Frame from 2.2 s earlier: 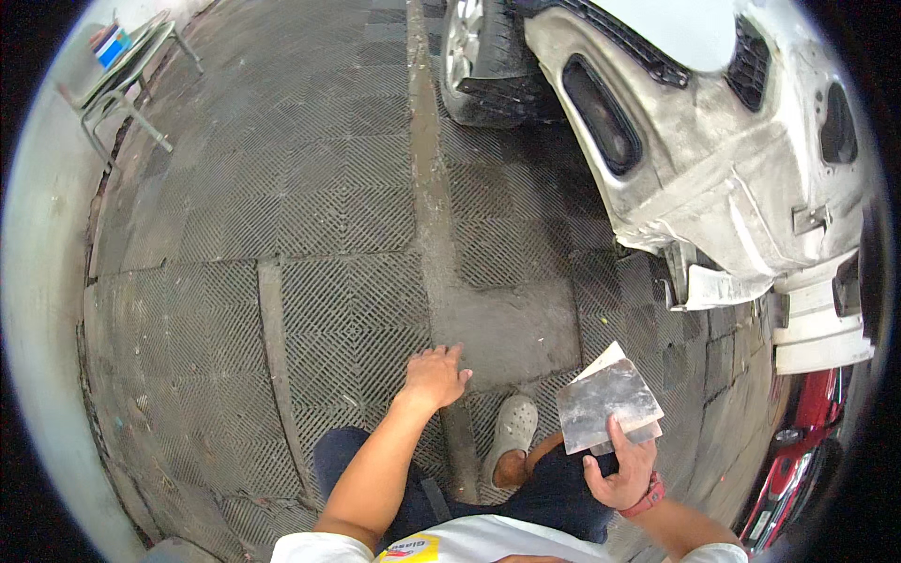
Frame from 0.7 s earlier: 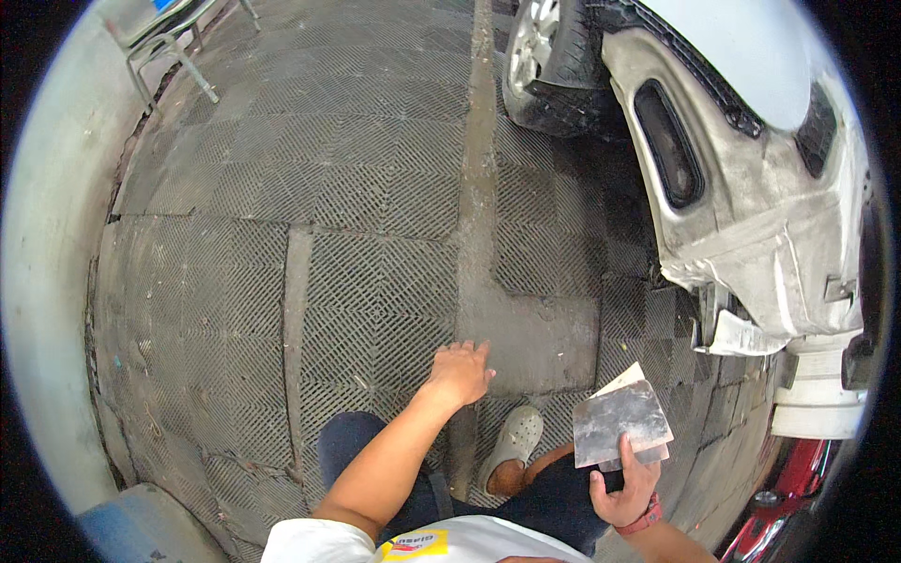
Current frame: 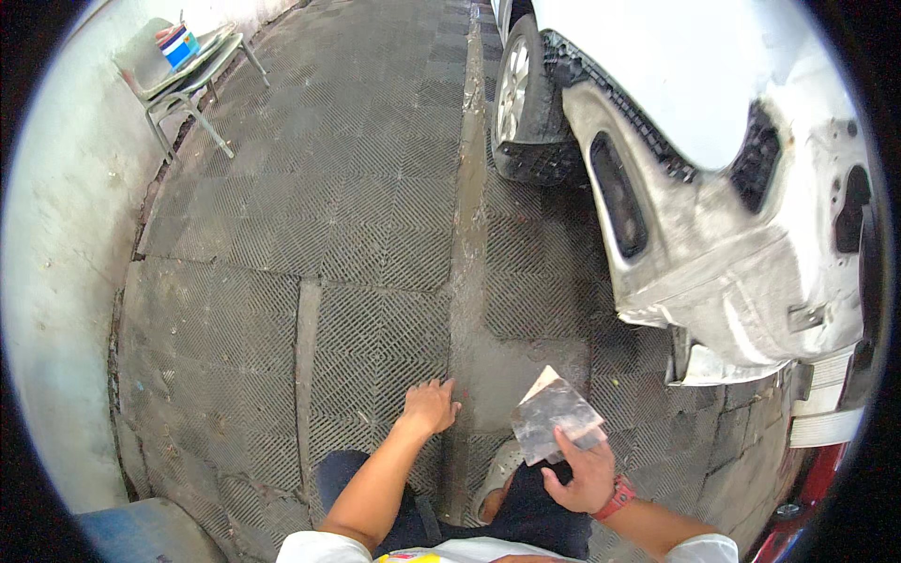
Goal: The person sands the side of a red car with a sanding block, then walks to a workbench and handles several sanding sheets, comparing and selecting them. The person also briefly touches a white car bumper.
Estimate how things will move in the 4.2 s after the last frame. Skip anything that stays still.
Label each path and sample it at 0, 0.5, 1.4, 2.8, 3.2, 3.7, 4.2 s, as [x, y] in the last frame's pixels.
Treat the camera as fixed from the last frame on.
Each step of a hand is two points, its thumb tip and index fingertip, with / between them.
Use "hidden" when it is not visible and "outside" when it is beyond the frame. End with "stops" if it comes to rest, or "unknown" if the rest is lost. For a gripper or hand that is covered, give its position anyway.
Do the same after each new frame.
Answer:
metal spreader plate with pink stain: [553, 419] [549, 505] [175, 4] outside outside outside outside
gray metal spreader plate: [545, 380] [557, 482] outside outside outside outside outside
left hand: [461, 404]/[452, 381] [480, 534]/[457, 518] [79, 54]/[130, 63] outside outside outside outside
right hand: [548, 475]/[560, 428] [556, 538]/[557, 502] outside outside outside outside outside

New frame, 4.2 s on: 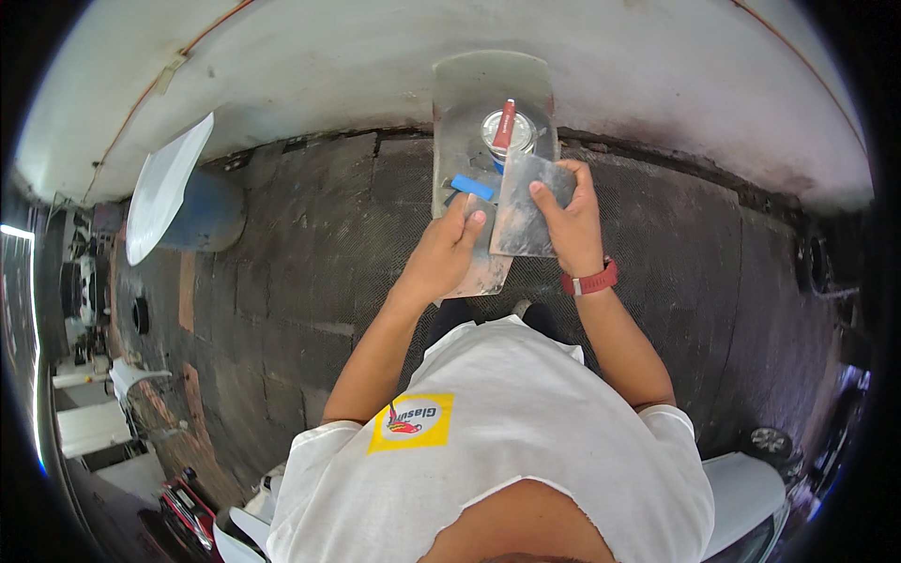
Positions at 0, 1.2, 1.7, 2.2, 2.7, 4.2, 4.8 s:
metal spreader plate with pink stain: [479, 256] [463, 300] [452, 310] [402, 259] [422, 267] [396, 282] [402, 351]
gray metal spreader plate: [532, 205] [483, 223] [472, 232] [462, 231] [463, 223] [432, 250] [417, 263]
left hand: [482, 213]/[482, 207] [456, 234]/[450, 245] [452, 242]/[452, 254] [393, 277]/[404, 230] [461, 268]/[423, 222] [438, 277]/[422, 246] [390, 352]/[388, 337]
right hand: [532, 187]/[547, 171] [484, 204]/[498, 179] [466, 211]/[473, 181] [465, 204]/[476, 184] [456, 204]/[464, 181] [432, 229]/[435, 200] [412, 256]/[414, 244]

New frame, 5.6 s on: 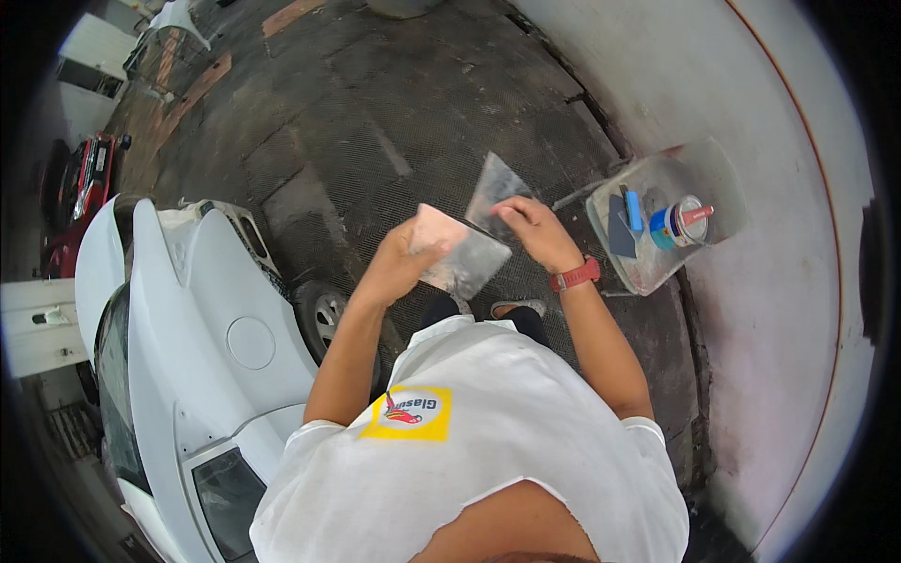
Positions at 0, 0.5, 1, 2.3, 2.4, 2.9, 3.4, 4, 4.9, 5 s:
metal spreader plate with pink stain: [460, 253] [419, 270] [427, 176] [428, 200] [433, 207] [453, 196] [525, 164] [610, 210] [605, 220] [603, 222]
gray metal spreader plate: [497, 194] [423, 206] [444, 237] [517, 215] [505, 219] [505, 204] [576, 241] [616, 189] [609, 204] [605, 204]
red hardener tube: [697, 214] [697, 214] [697, 214] [697, 214] [697, 214] [697, 214] [697, 214] [697, 214] [659, 233] [652, 251]
round metal can lid: [691, 220] [691, 220] [691, 220] [691, 220] [691, 220] [691, 220] [691, 220] [691, 220] [650, 244] [642, 260]
left hand: [451, 247]/[451, 232] [403, 250]/[406, 240] [417, 186]/[423, 199] [404, 207]/[413, 187] [414, 211]/[419, 187] [450, 208]/[447, 184] [523, 170]/[517, 155] [614, 204]/[599, 197] [608, 213]/[592, 209] [607, 215]/[590, 211]
right hand: [502, 219]/[499, 214] [438, 234]/[445, 240] [460, 221]/[458, 211] [537, 214]/[541, 196] [519, 226]/[518, 205] [513, 251]/[507, 212] [583, 231]/[584, 225] [670, 204]/[695, 206] [636, 263]/[649, 231] [628, 278]/[640, 250]

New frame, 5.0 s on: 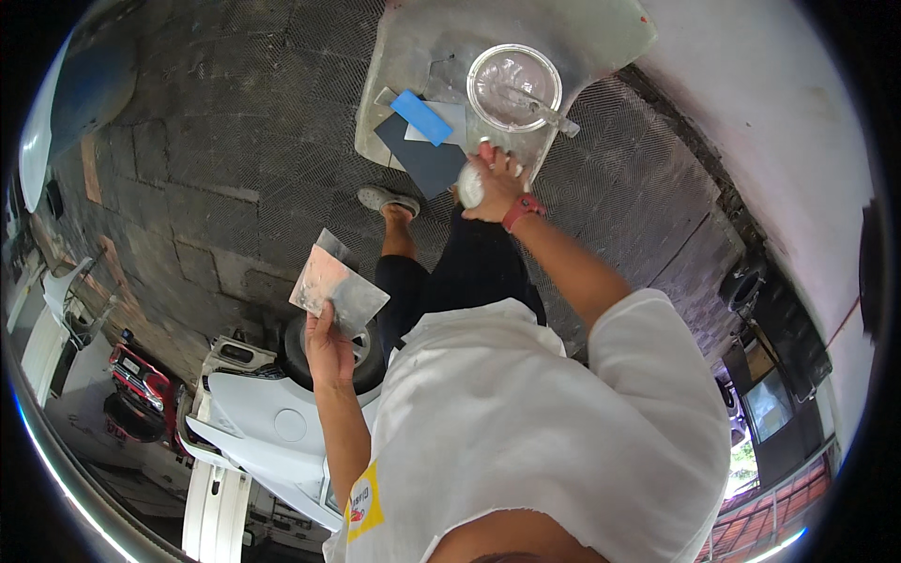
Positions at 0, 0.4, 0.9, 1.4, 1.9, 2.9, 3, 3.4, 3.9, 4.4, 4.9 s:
metal spreader plate with pink stain: [338, 291] [345, 280] [363, 234] [402, 134] [480, 83] [493, 91] [491, 92] [506, 124] [288, 283] [260, 369] [279, 405]
gray metal spreader plate: [334, 245] [349, 231] [372, 186] [347, 122] [420, 51] [442, 44] [436, 48] [461, 48] [281, 234] [283, 429] [242, 412]
red hardener tube: [486, 152] [521, 152] [520, 165] stops
round metal can lid: [474, 183] [513, 163] [521, 168] stops
long metal stirring stick: [546, 113] [546, 113] [531, 93] [560, 110] [629, 173] [601, 160] [585, 130] [584, 68] stops
left hand: [326, 303]/[321, 283] [333, 288]/[329, 270] [346, 245]/[345, 225] [382, 140]/[379, 125] [461, 75]/[466, 70] [474, 83]/[479, 73] [472, 85]/[479, 76] [473, 103]/[484, 90] [259, 302]/[256, 264] [251, 385]/[242, 364] [259, 417]/[251, 392]
right hand: [469, 216]/[473, 155] [483, 182]/[512, 135] [546, 93]/[546, 90] [596, 117]/[584, 110] [706, 229]/[684, 202] [639, 197]/[628, 175] [619, 148]/[607, 133] [563, 87]/[526, 88] [334, 232]/[254, 251] [311, 422]/[282, 442] [278, 409]/[251, 419]

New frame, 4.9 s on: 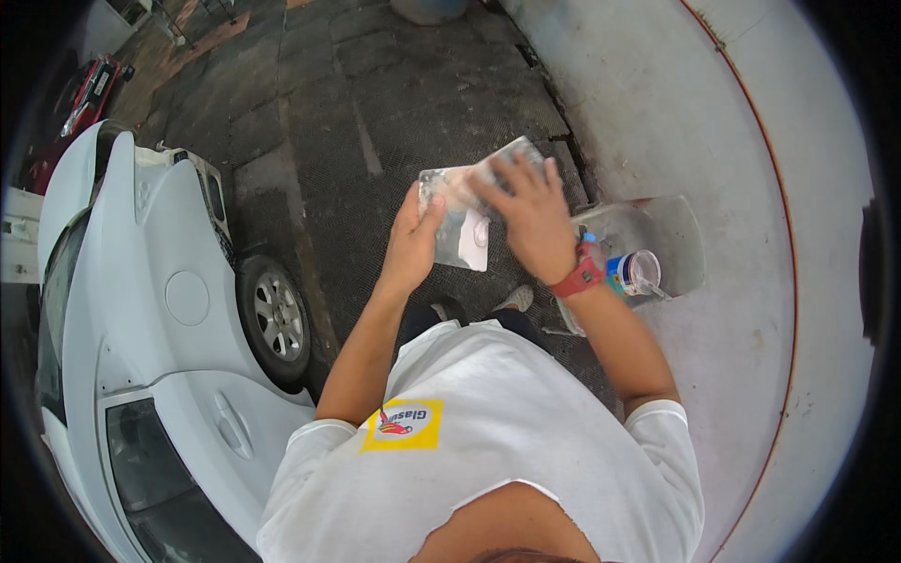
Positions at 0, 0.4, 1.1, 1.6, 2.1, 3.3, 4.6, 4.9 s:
metal spreader plate with pink stain: [456, 217] [418, 182] [446, 188] [437, 184] [455, 198] [543, 284] [461, 268] [526, 278]
gray metal spreader plate: [507, 169] [458, 229] [530, 190] [474, 254] [546, 222] hidden [540, 315] [596, 281]
left hand: [431, 194]/[435, 182] [399, 180]/[406, 166] [419, 177]/[425, 161] [414, 178]/[421, 164] [433, 190]/[436, 180] [530, 278]/[521, 269] [456, 268]/[448, 247] [522, 268]/[516, 253]
right hand: [520, 209]/[476, 180] [489, 258]/[444, 229] [545, 221]/[518, 180] [505, 273]/[462, 248] [557, 254]/[512, 223] [637, 287]/[635, 285] [545, 343]/[522, 332] [587, 305]/[599, 274]

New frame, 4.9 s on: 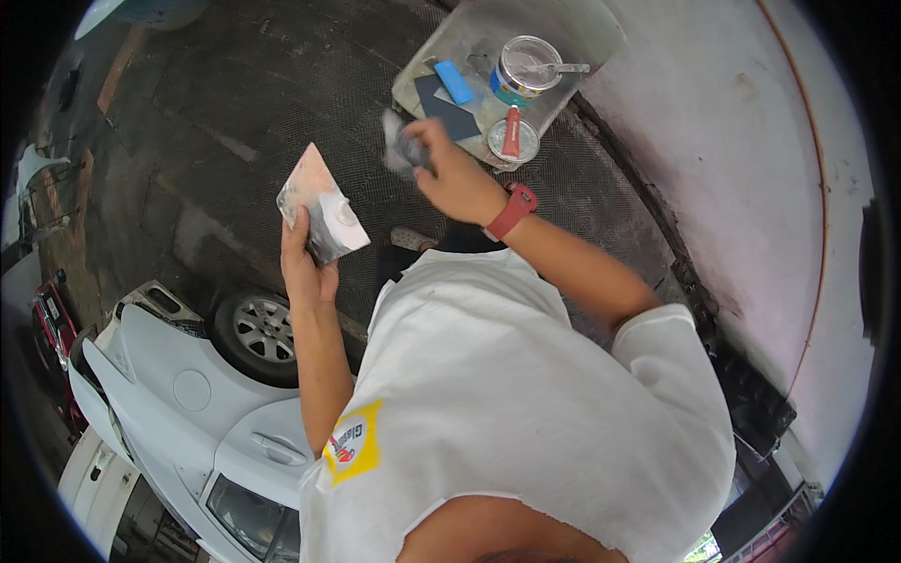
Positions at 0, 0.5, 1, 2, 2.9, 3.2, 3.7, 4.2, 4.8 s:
metal spreader plate with pink stain: [322, 205] [374, 189] [395, 211] [373, 235] [366, 261] [368, 289] [367, 302] [368, 301] [378, 278]
gray metal spreader plate: [404, 145] [393, 152] [405, 175] [378, 196] [360, 215] [349, 245] [341, 263] [352, 256] [382, 224]
red hardener tube: [511, 134] [511, 134] [509, 152] [461, 190] [428, 236] [421, 268] [395, 274] [393, 271] [424, 236]
left hand: [299, 208]/[301, 189] [352, 188]/[359, 184] [374, 208]/[374, 208] [354, 244]/[357, 229] [347, 266]/[351, 247] [348, 294]/[353, 271] [347, 306]/[349, 282] [348, 305]/[353, 280] [356, 280]/[365, 263]
right hand: [414, 179]/[400, 136] [490, 150]/[483, 144] [509, 137]/[500, 137] [452, 184]/[440, 185] [394, 209]/[391, 225] [386, 256]/[392, 263] [383, 283]/[389, 281] [385, 282]/[389, 280] [420, 244]/[423, 242]

